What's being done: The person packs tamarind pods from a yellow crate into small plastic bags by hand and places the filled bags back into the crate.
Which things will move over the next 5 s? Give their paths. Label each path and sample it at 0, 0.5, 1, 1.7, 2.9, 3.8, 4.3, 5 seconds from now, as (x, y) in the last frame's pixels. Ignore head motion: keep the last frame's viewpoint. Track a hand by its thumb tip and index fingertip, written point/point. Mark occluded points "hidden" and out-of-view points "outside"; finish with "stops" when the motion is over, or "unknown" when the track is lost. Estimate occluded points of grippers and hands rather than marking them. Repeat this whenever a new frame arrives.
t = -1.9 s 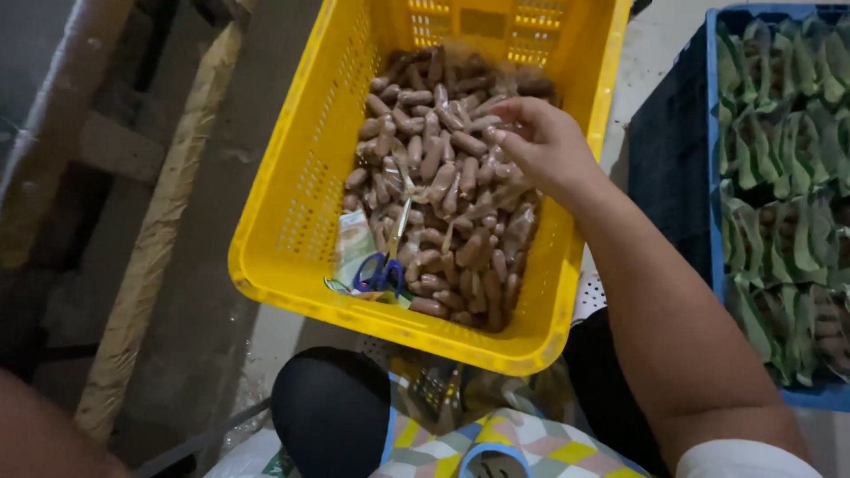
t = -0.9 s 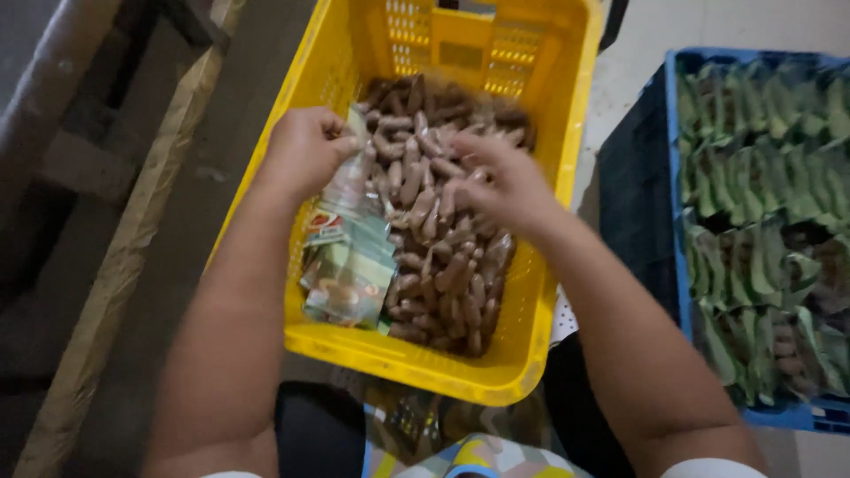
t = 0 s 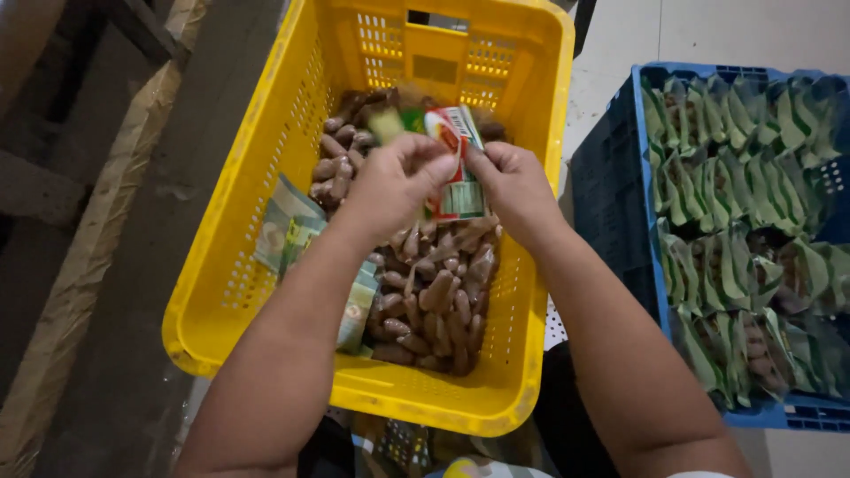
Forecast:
green and clear plastic bag: (445, 159) (449, 190) (441, 218) (449, 129) (465, 139) (466, 169) (464, 168) (463, 158)
left hand: (456, 163)/(445, 151) (430, 176)/(421, 99) (425, 155)/(427, 165) (431, 165)/(421, 149) (436, 155)/(439, 144) (411, 221)/(402, 219) (454, 184)/(440, 154) (445, 180)/(431, 179)
right hand: (462, 150)/(463, 176) (458, 184)/(446, 183) (457, 187)/(451, 184) (444, 167)/(437, 167) (496, 149)/(506, 129) (483, 152)/(472, 136) (471, 151)/(464, 134) (480, 141)/(464, 132)

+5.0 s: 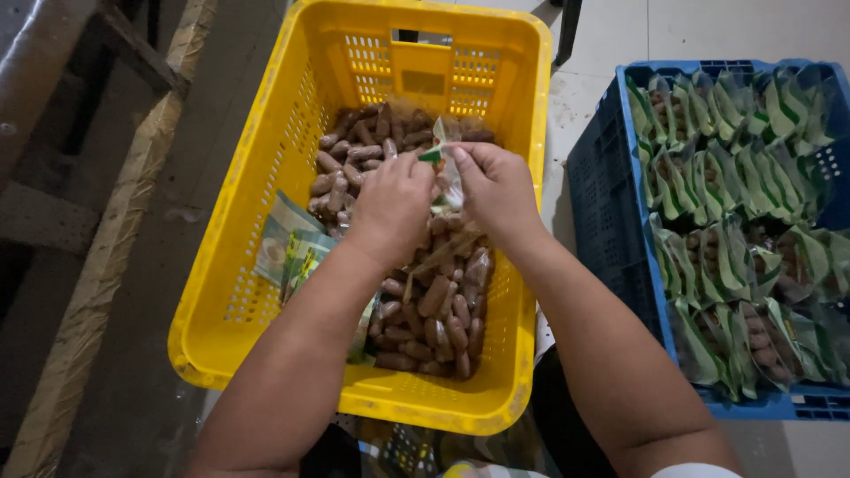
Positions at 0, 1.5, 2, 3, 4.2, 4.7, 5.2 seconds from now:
green and clear plastic bag: (448, 165) (441, 160) (454, 148) (486, 144) (435, 182) (439, 184) (450, 177)
brown tamarind pod: hidden hidden (472, 176) (492, 181) (448, 219) (452, 223) (463, 210)
left hand: (433, 187)/(419, 187) (449, 187)/(427, 169) (403, 185)/(375, 194) (419, 193)/(423, 193) (419, 213)/(413, 199) (426, 209)/(414, 197) (433, 198)/(419, 192)
right hand: (462, 147)/(447, 139) (454, 162)/(459, 152) (484, 152)/(468, 146) (531, 123)/(483, 122) (468, 153)/(452, 170) (451, 181)/(451, 176) (462, 163)/(455, 167)

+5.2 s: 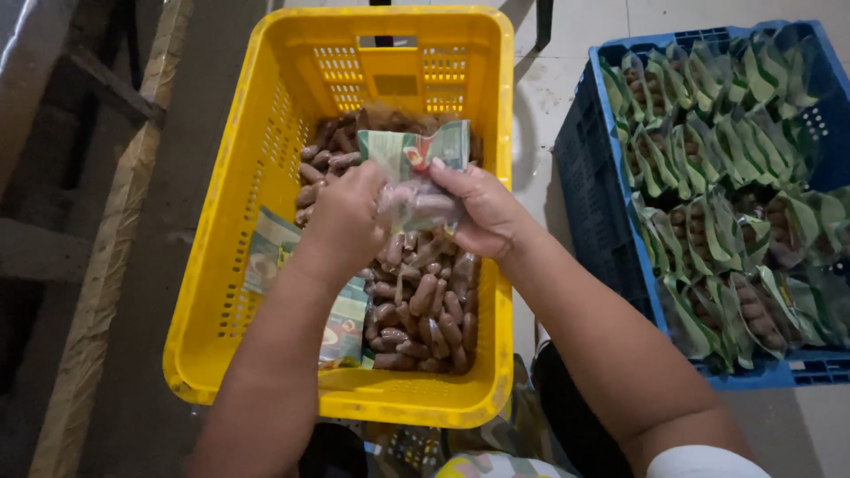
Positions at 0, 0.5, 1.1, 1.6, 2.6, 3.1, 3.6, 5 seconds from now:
green and clear plastic bag: (417, 175) (412, 177) (413, 175) (409, 183) (420, 192) (419, 191) (416, 180) (421, 177)
left hand: (402, 197)/(387, 193) (389, 194)/(393, 184) (402, 195)/(384, 187) (409, 176)/(401, 188) (412, 194)/(386, 225) (421, 201)/(399, 185) (405, 197)/(397, 203) (408, 198)/(401, 198)
right hand: (428, 161)/(422, 165) (428, 158)/(420, 167) (424, 155)/(415, 166) (429, 152)/(408, 170) (425, 158)/(419, 180) (424, 158)/(418, 164) (443, 143)/(425, 168) (428, 166)/(421, 175)

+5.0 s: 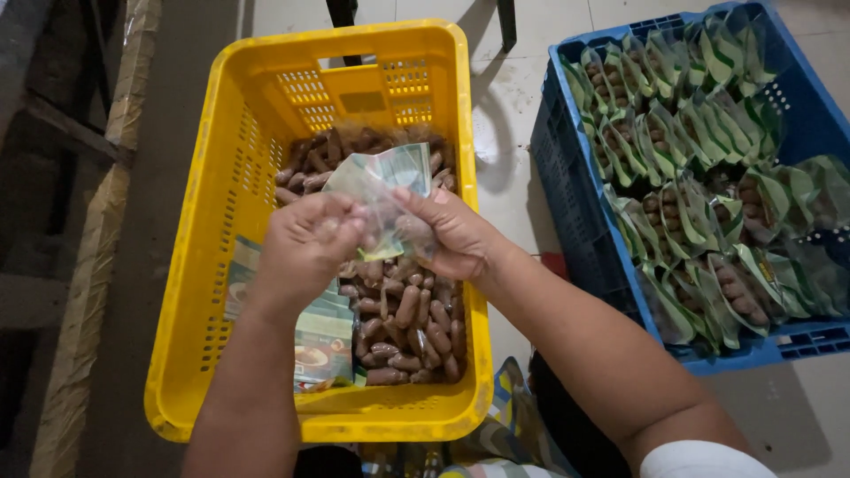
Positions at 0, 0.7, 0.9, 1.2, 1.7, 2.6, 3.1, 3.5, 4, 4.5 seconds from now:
green and clear plastic bag: (382, 199) (438, 134) (446, 135) (428, 155) (390, 186) (388, 206) (385, 207) (384, 213) (412, 164) (415, 175)
brown tamarind pod: (414, 232) (451, 186) (459, 180) (435, 206) (407, 234) (412, 249) (414, 247) (409, 261) (421, 213) (429, 224)
left hand: (371, 222)/(365, 223) (371, 232)/(354, 250) (380, 279)/(364, 269) (371, 246)/(363, 246) (357, 218)/(336, 192) (375, 213)/(366, 221) (398, 215)/(378, 221) (354, 242)/(342, 225) (340, 208)/(319, 221) (332, 212)/(335, 225)
right hand: (388, 188)/(384, 197) (477, 117)/(432, 119) (466, 129)/(445, 131) (472, 124)/(430, 129) (439, 121)/(381, 160) (392, 178)/(380, 195) (398, 188)/(391, 200) (391, 190)/(372, 200) (463, 134)/(410, 133) (473, 134)/(411, 144)

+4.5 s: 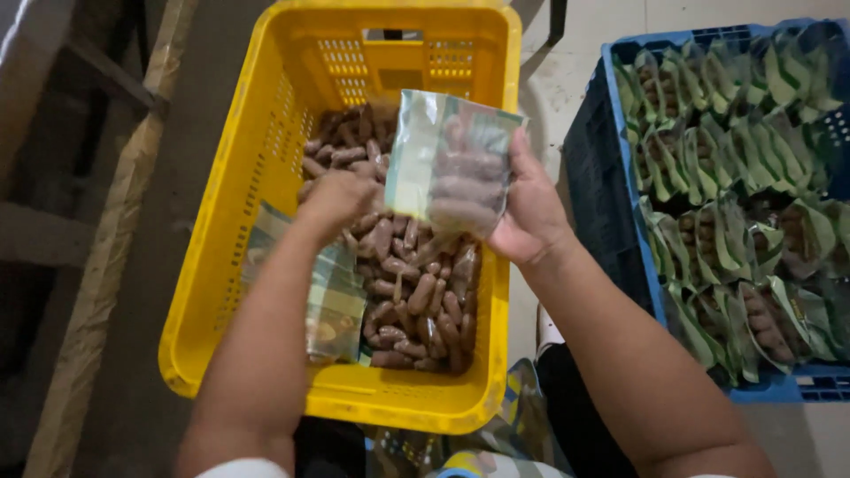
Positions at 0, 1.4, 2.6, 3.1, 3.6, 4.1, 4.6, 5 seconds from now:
green and clear plastic bag: (454, 162) (447, 160) (444, 152) (452, 146) (447, 157) (435, 159) (432, 171) (429, 171)
brown tamarind pod: (462, 214) (445, 217) (444, 199) (464, 196) (445, 208) (432, 211) (434, 220) (431, 218)
clear wrapper scraps: hidden hidden (385, 147) (373, 144) (367, 164) (358, 192) (375, 154) (381, 195)
left hand: (360, 189)/(362, 203) (441, 154)/(421, 144) (398, 139)/(397, 118) (379, 121)/(371, 128) (374, 186)/(368, 168) (390, 137)/(372, 118) (411, 141)/(396, 141) (409, 152)/(396, 150)
right hand: (521, 126)/(455, 129) (466, 140)/(454, 134) (480, 125)/(450, 130) (491, 107)/(470, 116) (483, 121)/(468, 138) (456, 121)/(439, 139) (433, 144)/(421, 151) (433, 141)/(423, 156)

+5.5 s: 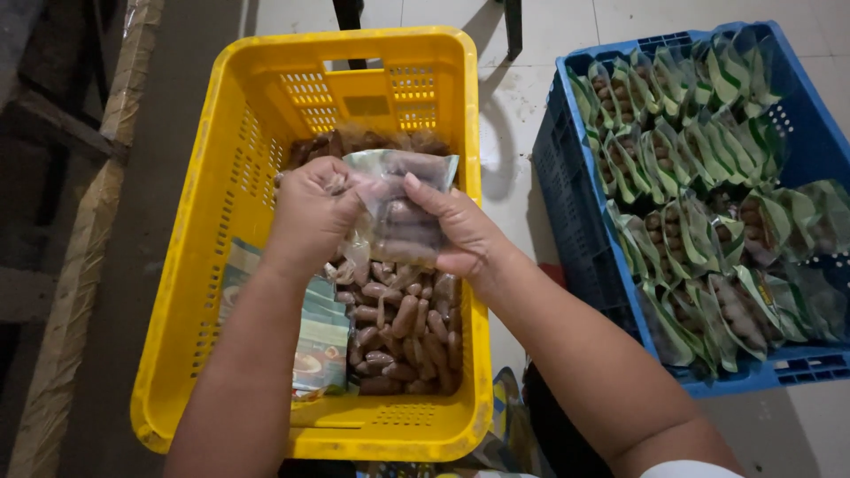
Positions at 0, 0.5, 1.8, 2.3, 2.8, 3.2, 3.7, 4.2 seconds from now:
green and clear plastic bag: (402, 206) (409, 183) (441, 157) (418, 179) (354, 115) (281, 115) (316, 175) (296, 179)
clear wrapper scraps: (355, 239) (283, 229) hidden hidden hidden hidden hidden hidden
left hand: (383, 190)/(361, 190) (306, 172)/(282, 176) unknown
right hand: (403, 175)/(395, 186) (426, 157)/(410, 174) (472, 148)/(453, 137) (468, 145)/(429, 141) (462, 133)/(450, 118) (466, 172)/(464, 153) (529, 176)/(529, 157) outside

